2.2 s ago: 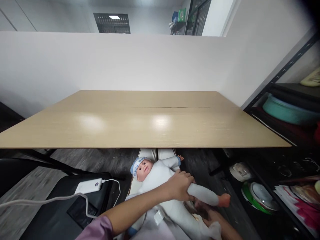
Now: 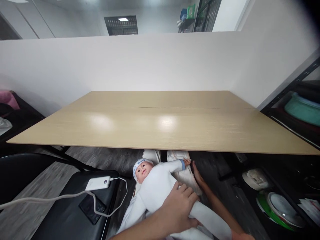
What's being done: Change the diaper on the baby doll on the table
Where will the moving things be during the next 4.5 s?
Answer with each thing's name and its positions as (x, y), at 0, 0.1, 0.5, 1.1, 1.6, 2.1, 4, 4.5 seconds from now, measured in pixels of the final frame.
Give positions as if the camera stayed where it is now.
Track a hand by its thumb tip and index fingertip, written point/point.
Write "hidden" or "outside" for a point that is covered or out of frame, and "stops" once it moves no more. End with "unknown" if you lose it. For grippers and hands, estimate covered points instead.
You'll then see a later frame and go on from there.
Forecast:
baby doll in white outfit: (162, 193) (162, 194) (162, 194) (165, 205) (172, 154) (172, 140) (167, 102) (167, 102)
white disposable diaper: hidden (185, 175) (179, 158) (179, 158) (179, 158) (179, 158) (179, 158) (182, 170)
left hand: (203, 228)/(197, 203) (202, 227)/(196, 203) (202, 230)/(200, 205) (134, 214)/(130, 204) (152, 143)/(149, 134) (150, 133)/(147, 128) (158, 129)/(160, 125) (183, 167)/(181, 171)

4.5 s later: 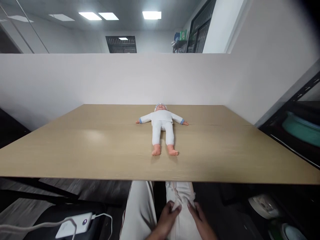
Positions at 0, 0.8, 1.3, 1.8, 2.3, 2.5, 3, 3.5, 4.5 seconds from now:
baby doll in white outfit: (162, 120) (162, 120) (162, 120) (162, 120) (162, 119) (162, 118) (161, 117) (157, 112) (159, 116)
white disposable diaper: (181, 210) (168, 198) (164, 192) (162, 175) (163, 176) (163, 175) (164, 154) (161, 140) (161, 138)
left hand: (182, 206)/(181, 207) (165, 199)/(166, 192) (165, 200)/(166, 196) (147, 152)/(153, 144) (165, 147)/(172, 146) (169, 141)/(175, 140) (168, 112)/(169, 109) (167, 113)/(168, 110) (149, 146)/(155, 135)
right hand: (190, 206)/(189, 203) (170, 203)/(172, 187) (168, 181)/(166, 166) (159, 175)/(156, 159) (158, 175)/(156, 159) (158, 174)/(157, 157) (154, 141)/(154, 132) (159, 128)/(156, 126) (177, 141)/(171, 140)

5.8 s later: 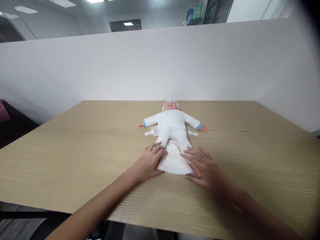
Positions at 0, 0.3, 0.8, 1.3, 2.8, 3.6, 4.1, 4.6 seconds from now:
white disposable diaper: (174, 156) (173, 143) (172, 134) (174, 145) (172, 146) (168, 148) (173, 148) (174, 147)
left hand: (165, 169)/(168, 157) (166, 139)/(165, 139) (166, 120)/(166, 124) (162, 125)/(162, 122) (158, 137)/(159, 131) (156, 132)/(152, 139) (163, 133)/(159, 131) (172, 167)/(169, 175)
right hand: (188, 172)/(181, 157) (190, 142)/(184, 143) (181, 122)/(177, 124) (194, 133)/(195, 136) (185, 144)/(181, 134) (160, 138)/(168, 137) (169, 132)/(173, 135) (178, 174)/(179, 171)

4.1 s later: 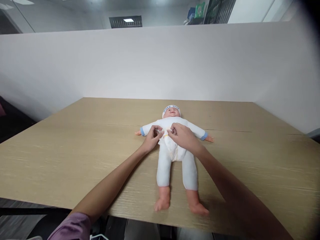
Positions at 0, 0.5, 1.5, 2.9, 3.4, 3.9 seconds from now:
left hand: (164, 132)/(161, 130) (174, 164)/(171, 173) (170, 155)/(168, 156) (170, 149)/(170, 148) (168, 147)/(166, 148) (156, 140)/(159, 147)
right hand: (170, 131)/(174, 134) (180, 171)/(181, 168) (178, 162)/(177, 156) (182, 152)/(184, 155) (183, 153)/(183, 154) (191, 147)/(189, 150)

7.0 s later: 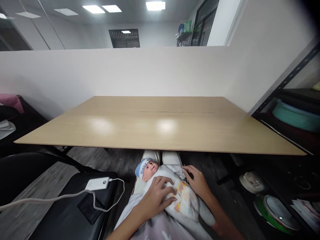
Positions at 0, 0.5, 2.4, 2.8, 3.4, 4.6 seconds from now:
baby doll in white outfit: (167, 185) (166, 183) (160, 189) (160, 189) (154, 184) (171, 146)
white disposable diaper: (183, 202) (182, 205) hidden (177, 165) (182, 183) (182, 183)
left hand: (176, 200)/(176, 194) (177, 208)/(177, 205) (194, 214)/(192, 198) (192, 214)/(192, 199) (188, 211)/(189, 190) (152, 139)/(149, 134)
right hand: (184, 171)/(180, 171) (172, 182)/(167, 182) unknown

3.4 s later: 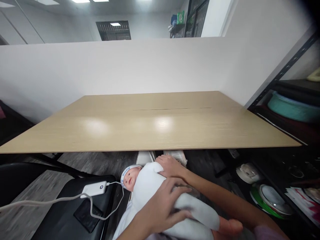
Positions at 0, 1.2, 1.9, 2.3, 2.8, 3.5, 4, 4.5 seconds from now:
baby doll in white outfit: (154, 190) (169, 145) (163, 116) (161, 105) (161, 104) (161, 103) stops
left hand: (192, 218)/(192, 193) (150, 140)/(146, 134) (146, 117)/(142, 114) (144, 108)/(142, 104) (144, 108)/(142, 104) (140, 104)/(139, 105) (137, 105)/(138, 107) (135, 104)/(136, 105)
right hand: (159, 170)/(157, 167) (189, 137)/(191, 134) (180, 117)/(180, 115) (177, 107)/(178, 103) (178, 107)/(179, 102) (179, 106)/(180, 103) (185, 106)/(183, 105) (184, 103)/(183, 100)

